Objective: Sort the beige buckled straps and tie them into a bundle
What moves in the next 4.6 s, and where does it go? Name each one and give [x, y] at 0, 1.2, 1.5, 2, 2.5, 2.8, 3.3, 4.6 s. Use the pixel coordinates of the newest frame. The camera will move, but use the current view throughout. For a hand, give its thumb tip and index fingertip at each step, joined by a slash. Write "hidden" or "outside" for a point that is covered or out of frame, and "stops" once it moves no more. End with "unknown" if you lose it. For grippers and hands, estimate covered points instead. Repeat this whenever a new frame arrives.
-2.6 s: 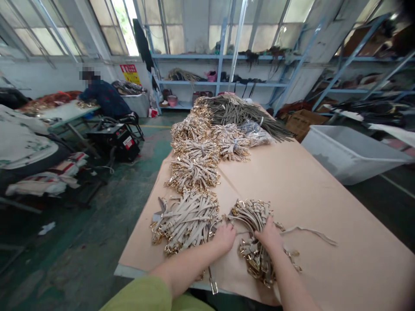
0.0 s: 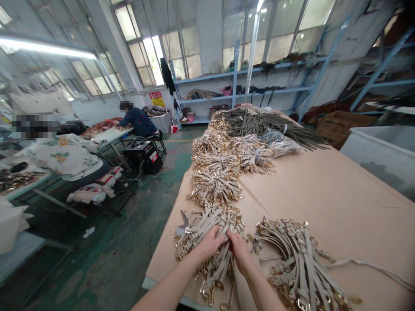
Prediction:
bunch of beige buckled straps: [227, 246] [226, 258] [224, 255] [225, 257] [224, 256] [220, 255] [228, 253] [319, 254]
left hand: [225, 236]/[227, 233] [212, 225]/[210, 223] [216, 234]/[219, 228] [209, 228]/[211, 235] [214, 237]/[214, 237] [212, 255]/[214, 257] [213, 241]/[213, 248] [335, 228]/[331, 231]
right hand: [227, 231]/[226, 237] [232, 234]/[231, 234] [226, 232]/[225, 233] [226, 241]/[222, 240] [224, 242]/[223, 237] [211, 251]/[207, 244] [222, 249]/[215, 245] [325, 254]/[328, 240]

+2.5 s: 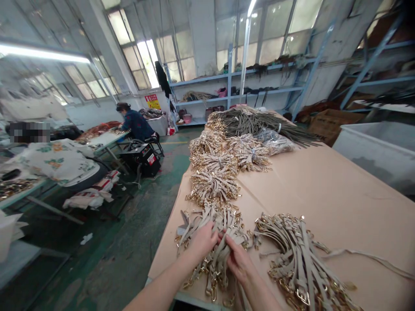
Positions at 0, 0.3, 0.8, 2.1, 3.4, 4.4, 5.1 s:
bunch of beige buckled straps: [225, 250] [221, 248] [229, 244] [314, 243] hidden hidden hidden
bunch of beige buckled straps: hidden hidden hidden hidden [240, 258] [245, 263] [257, 272]
left hand: [215, 232]/[215, 232] [213, 248]/[216, 250] [214, 234]/[214, 241] [327, 217]/[323, 220] [236, 237]/[236, 240] [241, 259]/[243, 263] [231, 238]/[230, 239]
right hand: [225, 235]/[223, 232] [213, 243]/[209, 238] [223, 240]/[216, 238] [319, 243]/[322, 230] [240, 237]/[235, 242] [246, 236]/[242, 235] [254, 247]/[254, 244]

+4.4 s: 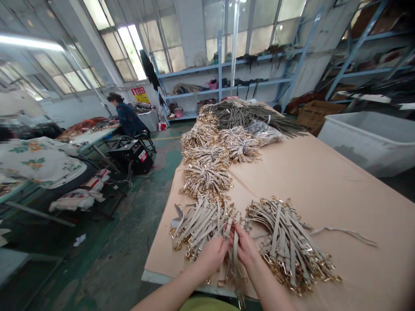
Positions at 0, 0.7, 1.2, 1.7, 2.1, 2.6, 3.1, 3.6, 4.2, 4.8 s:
bunch of beige buckled straps: [233, 246] [245, 254] [245, 256] [255, 264] [247, 249] [260, 249] [310, 232] [299, 221] hidden hidden
gray fabric tie strip: hidden hidden hidden [244, 230] [244, 230] [244, 230] [244, 230] [244, 230] [240, 254] [248, 247]
left hand: [229, 243]/[232, 246] [221, 225]/[221, 226] [229, 225]/[228, 225] [229, 235]/[226, 233] [239, 240]/[238, 239] [266, 271]/[258, 242] [284, 212]/[285, 213] [290, 205]/[295, 202] [236, 260]/[237, 257] [196, 215]/[197, 215]
right hand: [234, 222]/[231, 221] [242, 231]/[242, 228] [247, 234]/[247, 230] [256, 240]/[255, 238] [243, 230]/[239, 228] [271, 230]/[261, 227] [319, 233]/[316, 230] [289, 227]/[286, 223] [238, 234]/[240, 232] [215, 229]/[214, 226]

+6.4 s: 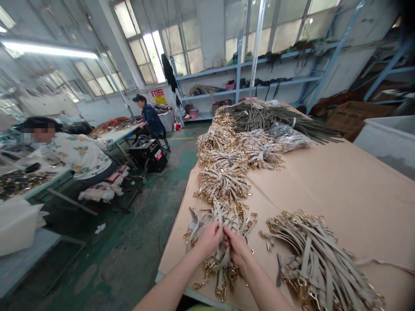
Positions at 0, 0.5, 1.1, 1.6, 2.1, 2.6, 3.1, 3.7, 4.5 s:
bunch of beige buckled straps: [225, 251] [226, 252] [224, 252] [221, 248] [220, 239] [222, 246] [222, 248] [225, 240] [223, 250]
left hand: [221, 227]/[221, 231] [220, 227]/[217, 230] [224, 234]/[223, 234] [212, 217]/[209, 215] [214, 223]/[216, 221] [219, 227]/[217, 221] [222, 239]/[223, 235] [212, 217]/[213, 218] [219, 227]/[216, 228]
right hand: [223, 225]/[224, 229] [230, 230]/[224, 232] [229, 231]/[228, 236] [225, 229]/[221, 231] [225, 222]/[222, 224] [226, 229]/[226, 229] [224, 226]/[222, 225] [227, 225]/[225, 223] [228, 233]/[227, 235]

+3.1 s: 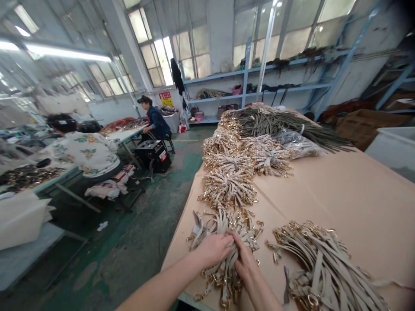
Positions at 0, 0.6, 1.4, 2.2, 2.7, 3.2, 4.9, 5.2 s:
bunch of beige buckled straps: [231, 257] [233, 249] [232, 259] [224, 257] [227, 255] [228, 255] [335, 270] [329, 270]
left hand: [231, 248]/[231, 244] [219, 223]/[219, 224] [227, 235]/[224, 236] [219, 235]/[216, 236] [218, 230]/[219, 228] [226, 231]/[226, 227] [350, 285]/[337, 267] [294, 273]/[295, 266]
right hand: [233, 234]/[230, 233] [236, 233]/[234, 231] [237, 242]/[236, 244] [230, 239]/[230, 240] [231, 237]/[231, 238] [234, 237]/[235, 237] [315, 245]/[341, 244] [320, 249]/[345, 250]

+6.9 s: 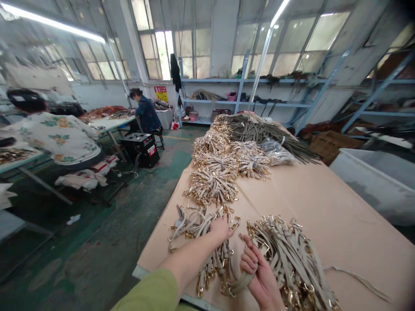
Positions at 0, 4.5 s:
bunch of beige buckled straps: [245, 278] [241, 264]
left hand: [233, 233]/[227, 216] [228, 221]/[229, 220]
right hand: [252, 246]/[246, 237] [245, 238]/[243, 237]

